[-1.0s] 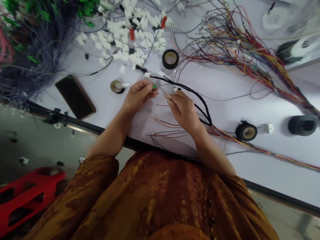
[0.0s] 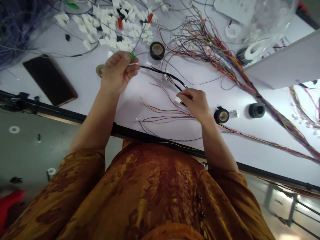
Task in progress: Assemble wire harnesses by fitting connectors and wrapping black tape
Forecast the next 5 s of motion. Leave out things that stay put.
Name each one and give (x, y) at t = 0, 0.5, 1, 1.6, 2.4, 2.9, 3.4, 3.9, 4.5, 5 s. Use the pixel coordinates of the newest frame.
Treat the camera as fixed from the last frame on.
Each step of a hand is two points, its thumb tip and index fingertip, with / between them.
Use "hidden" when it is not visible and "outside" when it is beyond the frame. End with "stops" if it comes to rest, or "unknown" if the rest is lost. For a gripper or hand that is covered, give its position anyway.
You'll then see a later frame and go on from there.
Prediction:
green connector: (133, 57) (132, 62) (135, 66) (135, 65) (142, 72) (151, 80) (147, 76) (150, 79) (152, 85) (154, 83)
wire harness with black taped branches: (195, 107) (192, 105) (201, 102) (196, 107) (196, 113) (198, 109) (198, 108) (196, 104) stops
left hand: (128, 56)/(129, 58) (128, 61)/(128, 62) (133, 65)/(131, 66) (132, 64)/(131, 66) (142, 70)/(139, 72) (149, 77)/(148, 80) (147, 72)/(143, 76) (149, 75)/(148, 79) (152, 82)/(150, 86) (154, 82)/(152, 85)
right hand: (179, 95)/(177, 98) (187, 99)/(184, 102) (236, 72)/(219, 87) (194, 111)/(192, 112) (153, 108)/(155, 112) (199, 74)/(203, 78) (153, 78)/(155, 83) (158, 80)/(157, 84) (157, 85)/(159, 88) (157, 85)/(159, 89)

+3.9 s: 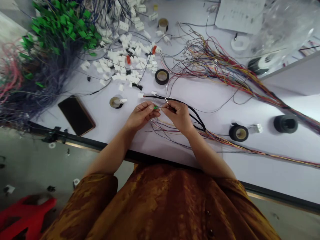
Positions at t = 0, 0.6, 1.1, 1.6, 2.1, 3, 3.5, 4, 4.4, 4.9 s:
green connector: (155, 107) (158, 111) (160, 110) (161, 112) (156, 107) (161, 114) (161, 112) (146, 116) (148, 124) (149, 129)
wire harness with black taped branches: (205, 131) (205, 130) (205, 129) (205, 130) (206, 129) (205, 130) (206, 131) (208, 133) (208, 138) (209, 140)
left hand: (155, 106)/(154, 107) (157, 110)/(157, 112) (160, 109)/(158, 110) (161, 111)/(159, 112) (156, 104)/(153, 107) (161, 112)/(158, 114) (162, 111)/(161, 111) (152, 118)/(149, 115) (150, 124)/(149, 120) (148, 129)/(148, 124)
right hand: (163, 108)/(163, 112) (163, 112)/(165, 114) (163, 111)/(165, 114) (163, 113)/(164, 115) (166, 109)/(163, 112) (163, 113)/(164, 116) (163, 113)/(163, 116) (238, 118)/(229, 125) (226, 113)/(225, 118) (204, 114)/(203, 121)

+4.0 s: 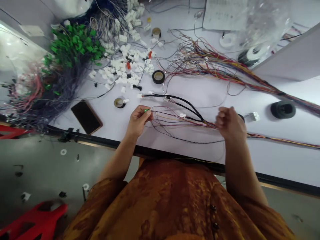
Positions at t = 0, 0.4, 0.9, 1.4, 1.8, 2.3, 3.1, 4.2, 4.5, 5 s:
green connector: (146, 111) (148, 116) (149, 120) (150, 117) (149, 118) (148, 118) (147, 115) (147, 113) (151, 118) (158, 123)
wire harness with black taped branches: (203, 121) (204, 126) (205, 127) (203, 127) (203, 128) (202, 127) (202, 128) (205, 128) stops
black tape roll: (241, 119) (241, 119) (241, 119) (241, 119) (241, 119) (241, 119) (179, 111) (165, 124) (174, 109) (169, 118)
left hand: (152, 111)/(149, 110) (150, 116)/(148, 114) (148, 120)/(148, 117) (149, 116)/(149, 115) (150, 117)/(150, 115) (156, 119)/(155, 119) (156, 114)/(153, 116) (156, 112)/(155, 115) (161, 117)/(158, 118) (166, 123)/(163, 122)
right hand: (229, 105)/(222, 113) (219, 103)/(219, 108) (199, 105)/(199, 112) (235, 106)/(236, 111) (154, 120)/(151, 115) (157, 121)/(157, 124) (180, 103)/(178, 101) (170, 134)/(167, 127) (175, 109)/(174, 103) (170, 113)/(173, 108)

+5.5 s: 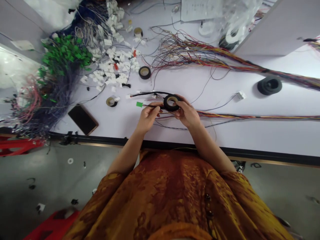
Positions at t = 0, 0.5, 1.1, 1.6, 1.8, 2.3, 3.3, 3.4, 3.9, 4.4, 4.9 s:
green connector: (139, 105) (152, 123) (145, 110) (135, 104) (140, 98) (163, 132) (142, 84) (140, 85) (193, 165) (137, 95) (148, 85)
wire harness with black taped branches: (193, 112) (195, 112) (197, 113) (195, 112) (195, 113) (200, 111) (199, 111) (200, 111) (197, 117) stops
black tape roll: (172, 103) (172, 103) (179, 114) (184, 100) (187, 103) (184, 103) (204, 105) (199, 114) (191, 116) (201, 108) (208, 114)
left hand: (159, 106)/(159, 104) (167, 113)/(169, 113) (166, 109)/(169, 111) (159, 105)/(162, 107) (173, 106)/(172, 105) (184, 115)/(183, 115) (188, 102)/(186, 102) (187, 96)/(185, 100) (191, 128)/(192, 129) (181, 112)/(180, 115) (192, 106)/(187, 109)
right hand: (176, 103)/(174, 95) (172, 100)/(171, 97) (178, 97)/(179, 97) (181, 99)/(182, 92) (186, 103)/(186, 94) (186, 101)/(187, 95) (201, 109)/(204, 100) (196, 119)/(197, 107) (184, 111)/(188, 105) (201, 106)/(199, 100) (204, 116)/(208, 106)

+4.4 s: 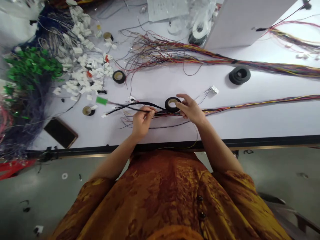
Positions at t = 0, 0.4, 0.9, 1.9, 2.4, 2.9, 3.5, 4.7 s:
green connector: (102, 101) (113, 88) (115, 92) (118, 99) (123, 87) (121, 102) (118, 105) (136, 74)
wire harness with black taped branches: (173, 112) (174, 114) (173, 112) (170, 109) (171, 110) (168, 110) (166, 105) (166, 96)
black tape roll: (173, 105) (178, 109) (161, 102) (172, 104) (175, 108) (180, 100) (187, 89) (187, 89)
left hand: (154, 111)/(155, 114) (164, 104)/(162, 107) unknown
right hand: (175, 103)/(174, 97) (179, 112)/(182, 102) (172, 118)/(170, 110) (168, 110)/(165, 96) (171, 110)/(169, 107) unknown

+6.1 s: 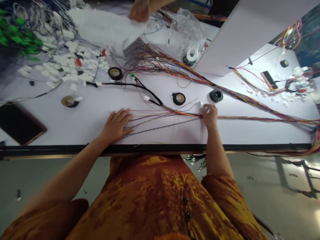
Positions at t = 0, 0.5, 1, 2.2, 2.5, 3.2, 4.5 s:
wire harness with black taped branches: (162, 105) (162, 105) (158, 103) (156, 106) (157, 108) (157, 114) (148, 108)
white connector: (202, 105) (199, 101) (210, 83) (106, 103) (103, 104) (97, 106) (106, 101)
left hand: (132, 128)/(132, 115) (141, 123)/(141, 114) (158, 105)/(160, 105) (109, 103)/(109, 97) (104, 103)/(105, 102) (103, 105)/(99, 100) (104, 96)/(107, 97)
right hand: (203, 109)/(203, 105) (197, 105)/(200, 100) (208, 82)/(214, 85) (172, 149)/(160, 130) (177, 137)/(171, 124) (167, 129)/(165, 130) (114, 104)/(119, 106)

